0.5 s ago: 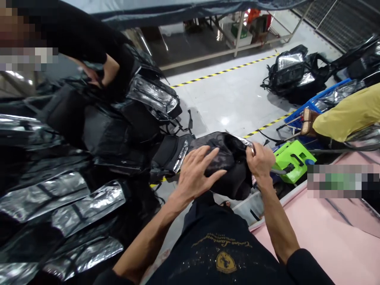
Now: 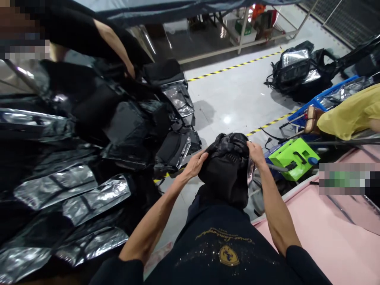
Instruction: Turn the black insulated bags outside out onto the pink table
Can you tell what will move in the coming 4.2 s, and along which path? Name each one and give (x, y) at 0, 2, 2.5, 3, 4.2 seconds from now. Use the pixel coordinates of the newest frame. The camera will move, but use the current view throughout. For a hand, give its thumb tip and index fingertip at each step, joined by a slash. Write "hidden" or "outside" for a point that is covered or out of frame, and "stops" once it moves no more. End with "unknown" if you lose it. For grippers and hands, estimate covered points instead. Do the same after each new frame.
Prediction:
black insulated bag with silver lining: (227, 168) (215, 172) (205, 154) (150, 151) hidden
right hand: (246, 140)/(247, 148) (243, 158)/(240, 167) (225, 174)/(221, 174) (229, 199)/(227, 193) (308, 257)/(308, 252)

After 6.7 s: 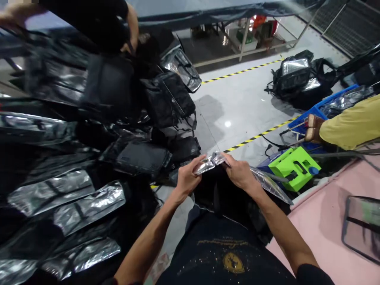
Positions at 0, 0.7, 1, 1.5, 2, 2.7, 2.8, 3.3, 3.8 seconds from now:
black insulated bag with silver lining: (235, 186) (238, 169) (232, 170) (238, 174) (239, 168) (210, 206) (212, 206) (212, 190) (204, 178)
right hand: (221, 162)/(220, 155) (217, 137)/(223, 143) (221, 140)/(227, 146) (231, 142)/(235, 138) (264, 177)/(268, 174) (257, 207)/(246, 198) (257, 201)/(248, 193) (235, 172)/(240, 161) (218, 148)/(221, 149)

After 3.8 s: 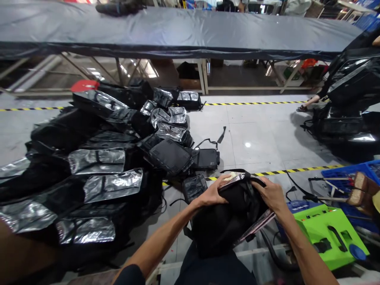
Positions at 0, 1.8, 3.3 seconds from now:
black insulated bag with silver lining: (229, 210) (250, 203) (248, 216)
left hand: (230, 205)/(232, 176) (237, 205)/(233, 179) (229, 194)/(229, 194)
right hand: (253, 181)/(254, 182) (276, 200)/(272, 197) (265, 191)/(261, 190)

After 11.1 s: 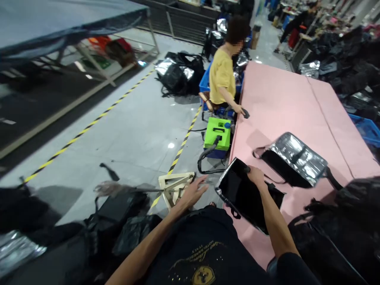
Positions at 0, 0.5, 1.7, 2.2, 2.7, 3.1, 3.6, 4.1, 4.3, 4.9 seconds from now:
black insulated bag with silver lining: (248, 194) (203, 184) (138, 183) (135, 180) (146, 183) (146, 175) (115, 184) (102, 241) (100, 237) (86, 218)
left hand: (210, 185)/(207, 177) (164, 195)/(164, 173) (94, 192)/(86, 178) (91, 188)/(95, 190) (110, 186)/(110, 189) (100, 189)/(107, 189) (119, 177)/(67, 169) (85, 236)/(71, 232) (99, 240)/(88, 233) (77, 227)/(83, 214)
right hand: (247, 172)/(245, 169) (194, 169)/(176, 162) unknown

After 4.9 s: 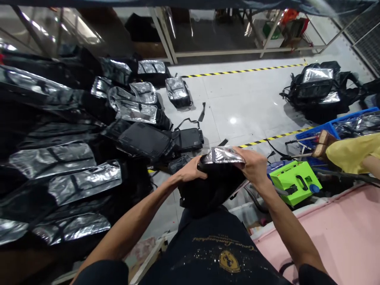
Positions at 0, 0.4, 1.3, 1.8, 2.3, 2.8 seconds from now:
black insulated bag with silver lining: (214, 178) (210, 174) (212, 170) (213, 171) (222, 175) (216, 173)
left hand: (205, 175)/(209, 166) (211, 159)/(208, 145) (203, 162)/(203, 147) (202, 164)/(202, 157) (202, 157)/(202, 157) (210, 170)/(205, 153)
right hand: (230, 159)/(232, 150) (221, 140)/(223, 147) (239, 165)/(239, 158) unknown

